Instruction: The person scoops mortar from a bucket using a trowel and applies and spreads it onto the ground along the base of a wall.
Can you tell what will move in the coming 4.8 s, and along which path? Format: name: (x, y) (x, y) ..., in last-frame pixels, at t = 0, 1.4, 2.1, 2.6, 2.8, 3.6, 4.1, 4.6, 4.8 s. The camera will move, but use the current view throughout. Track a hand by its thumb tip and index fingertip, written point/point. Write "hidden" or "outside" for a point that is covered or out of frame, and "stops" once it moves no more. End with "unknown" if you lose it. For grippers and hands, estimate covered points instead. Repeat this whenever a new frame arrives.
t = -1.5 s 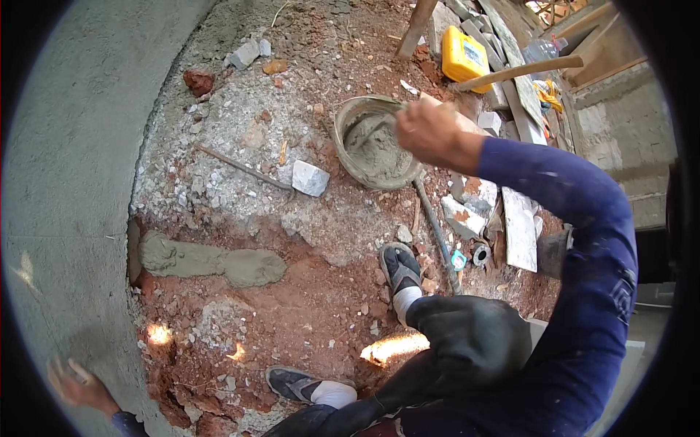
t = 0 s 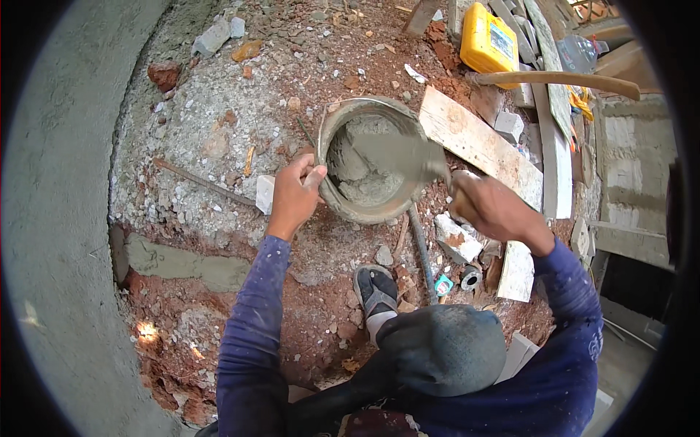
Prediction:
wooden-handled trowel: (400, 156) (315, 237) (162, 260) (207, 284) (158, 271) (201, 283) (408, 130) (385, 180) (377, 193)
mortar bucket: (370, 161) (365, 155) (365, 155) (365, 155) (365, 155) (365, 155) (365, 155) (377, 166) (384, 169)
left hand: (324, 167)/(325, 164) (257, 410)/(261, 404) (273, 399)/(282, 391) (270, 394)/(280, 385) (271, 391)/(283, 383) (265, 405)/(275, 391) (242, 287)/(242, 276) (336, 169)/(326, 149) (354, 180)/(341, 156)
right hand: (459, 198)/(458, 190) (372, 267)/(373, 267) (187, 271)/(187, 257) (222, 285)/(209, 271) (195, 281)/(181, 266) (231, 297)/(219, 278) (440, 164)/(448, 165) (425, 204)/(431, 192) (395, 216)/(401, 213)

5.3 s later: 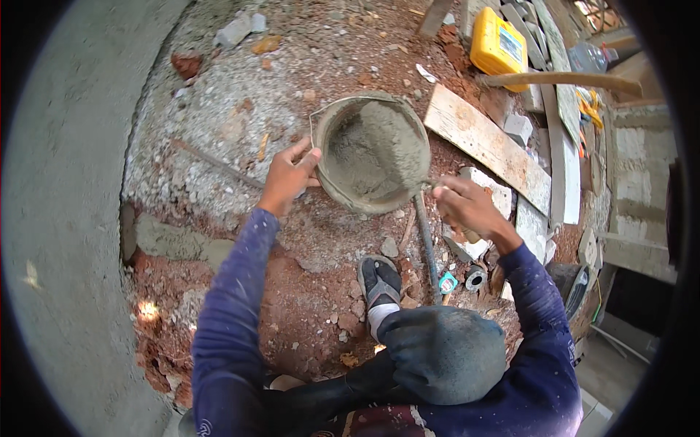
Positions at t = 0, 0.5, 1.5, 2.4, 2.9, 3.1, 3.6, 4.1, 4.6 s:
wooden-handled trowel: (400, 156) (265, 272) (240, 259) (375, 140) (387, 137) (384, 162) (399, 187) (337, 198) (243, 249)
mortar bucket: (372, 153) (367, 149) (367, 149) (367, 149) (373, 154) (385, 156) (396, 169) (373, 144) (373, 144)
left hand: (322, 154)/(309, 141) (243, 414)/(257, 404) (269, 372)/(280, 379) (268, 253)/(269, 232) (327, 159)/(322, 132) (346, 167)/(339, 133) (370, 185)/(364, 149) (232, 260)/(229, 240) (266, 388)/(273, 381)
right hand: (438, 192)/(437, 202) (307, 287)/(316, 292) (274, 280)/(274, 266) (429, 183)/(430, 167) (431, 179)/(432, 165) (412, 204)/(409, 189) (419, 208)/(420, 216) (395, 241)/(399, 244) (282, 280)/(280, 264)

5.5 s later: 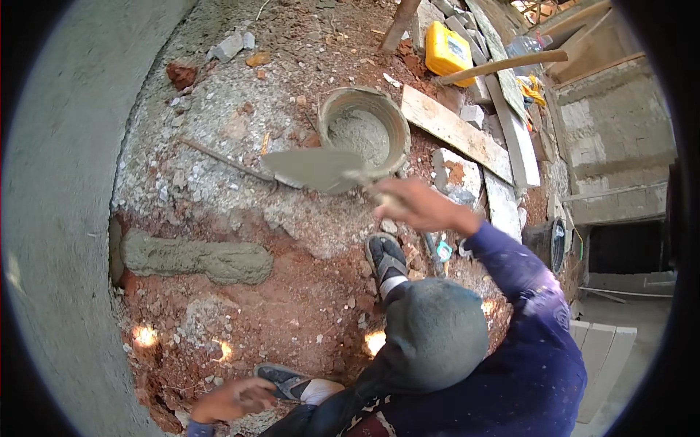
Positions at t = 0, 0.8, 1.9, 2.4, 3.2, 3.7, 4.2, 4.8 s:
wooden-handled trowel: (323, 172) (399, 131) (384, 143) (395, 169) (381, 138) (390, 137) (397, 134) (390, 150)
mortar bucket: (363, 132) (374, 140) (382, 148) (386, 146) (380, 139) (382, 145) stops
left hand: (272, 405)/(274, 390) (348, 148)/(333, 124) (354, 157)/(347, 130) (362, 148)/(362, 119) (355, 136)/(349, 114) (352, 141)/(353, 115) (359, 145)/(359, 117) (360, 149)/(356, 121)
right hand: (378, 213)/(373, 198) (435, 164)/(437, 160) (408, 147)/(407, 149) (422, 179)/(420, 188) (411, 144)/(414, 140) (418, 165)/(417, 156) (420, 165)/(418, 151) (407, 186)/(413, 186)

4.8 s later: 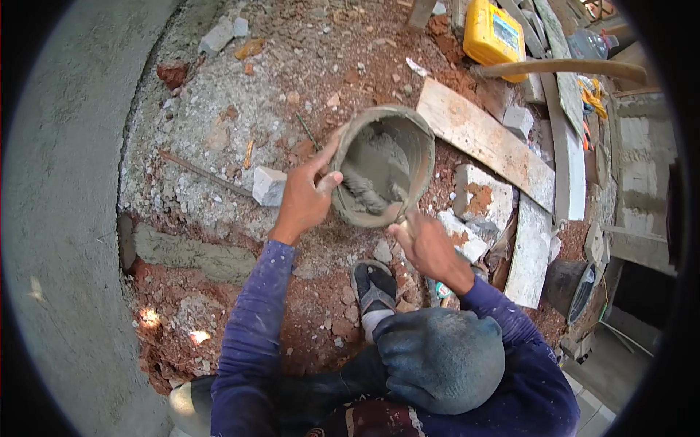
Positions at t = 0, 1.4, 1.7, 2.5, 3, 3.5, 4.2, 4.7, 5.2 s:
wooden-handled trowel: (385, 175) (356, 218) (204, 284) (143, 247) (140, 266) (420, 182) (374, 195) (400, 187) (401, 157)
left hand: (338, 178)/(338, 139) (218, 294)/(216, 282) (260, 381)/(265, 384) (258, 374)/(273, 379) (257, 403)/(269, 396) (226, 323)/(224, 296) (335, 194)/(324, 154) (332, 177)/(322, 138) (339, 178)/(333, 138)
right hand: (396, 229)/(409, 224) (411, 259)/(423, 266) (230, 293)/(249, 300) (162, 264)/(169, 252) (164, 281)/(175, 266) (461, 235)/(477, 224) (384, 210)/(397, 225) (448, 202)/(441, 215) (433, 210)/(435, 197)

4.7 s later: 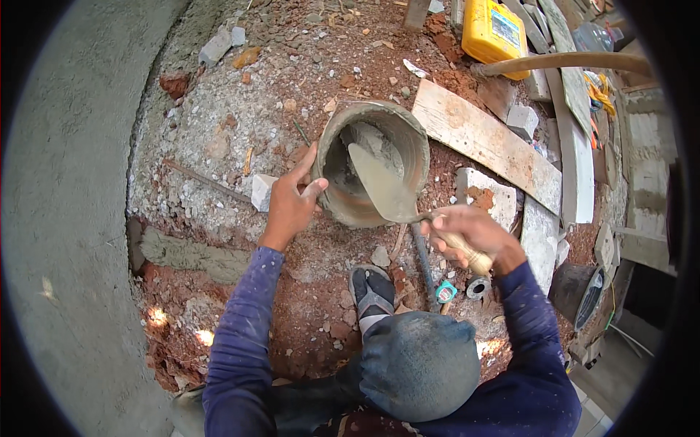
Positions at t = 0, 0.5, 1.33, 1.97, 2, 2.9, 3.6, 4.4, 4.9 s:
wooden-handled trowel: (389, 193) (394, 162) (390, 201) (175, 261) (173, 258) (187, 258) (401, 174) (390, 207) (242, 264)
left hand: (324, 184)/(313, 146) (330, 185)/(324, 145) (277, 213)/(268, 198) (259, 368)/(266, 369) (258, 368)/(265, 370) (259, 370)/(265, 368) (284, 240)/(275, 205) (289, 218)/(275, 193) (230, 381)/(222, 371)
right hand: (439, 209)/(432, 222) (427, 216)/(430, 202) (440, 256)/(443, 241) (196, 275)/(203, 268) (195, 273)/(202, 264) (213, 278)/(212, 262) (443, 218)/(453, 206) (425, 248)/(433, 254) (279, 290)/(283, 283)

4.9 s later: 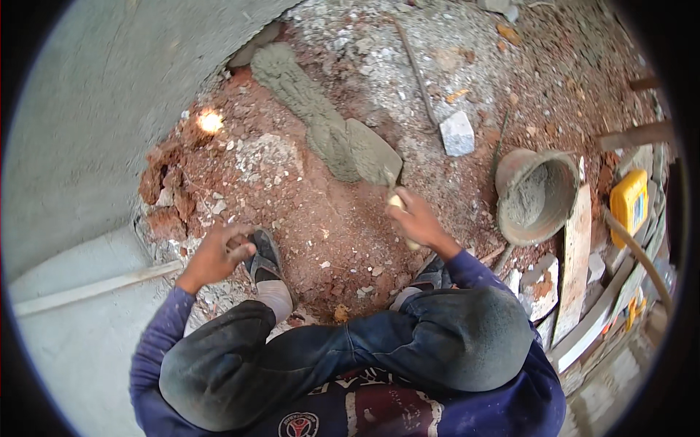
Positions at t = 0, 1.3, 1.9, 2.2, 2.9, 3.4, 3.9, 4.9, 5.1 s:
wooden-handled trowel: (375, 156) (366, 166) (375, 177) (495, 208) (519, 209) (536, 247) (276, 55) (481, 182) (543, 235)
left hand: (254, 249)/(251, 231) (247, 271)/(244, 256) (267, 261)/(267, 241) (332, 204)/(341, 186) (513, 186)/(523, 160) (302, 264)/(311, 244) (250, 314)/(256, 297) (266, 285)/(273, 278) (261, 319)/(266, 308)
right hand: (389, 208)/(392, 205) (373, 209)/(382, 199) (387, 225)/(394, 219) (513, 282)/(513, 268) (521, 236)/(513, 241) (544, 297)/(539, 298) (287, 85)/(301, 83) (457, 268)/(460, 256) (516, 266)/(508, 267)

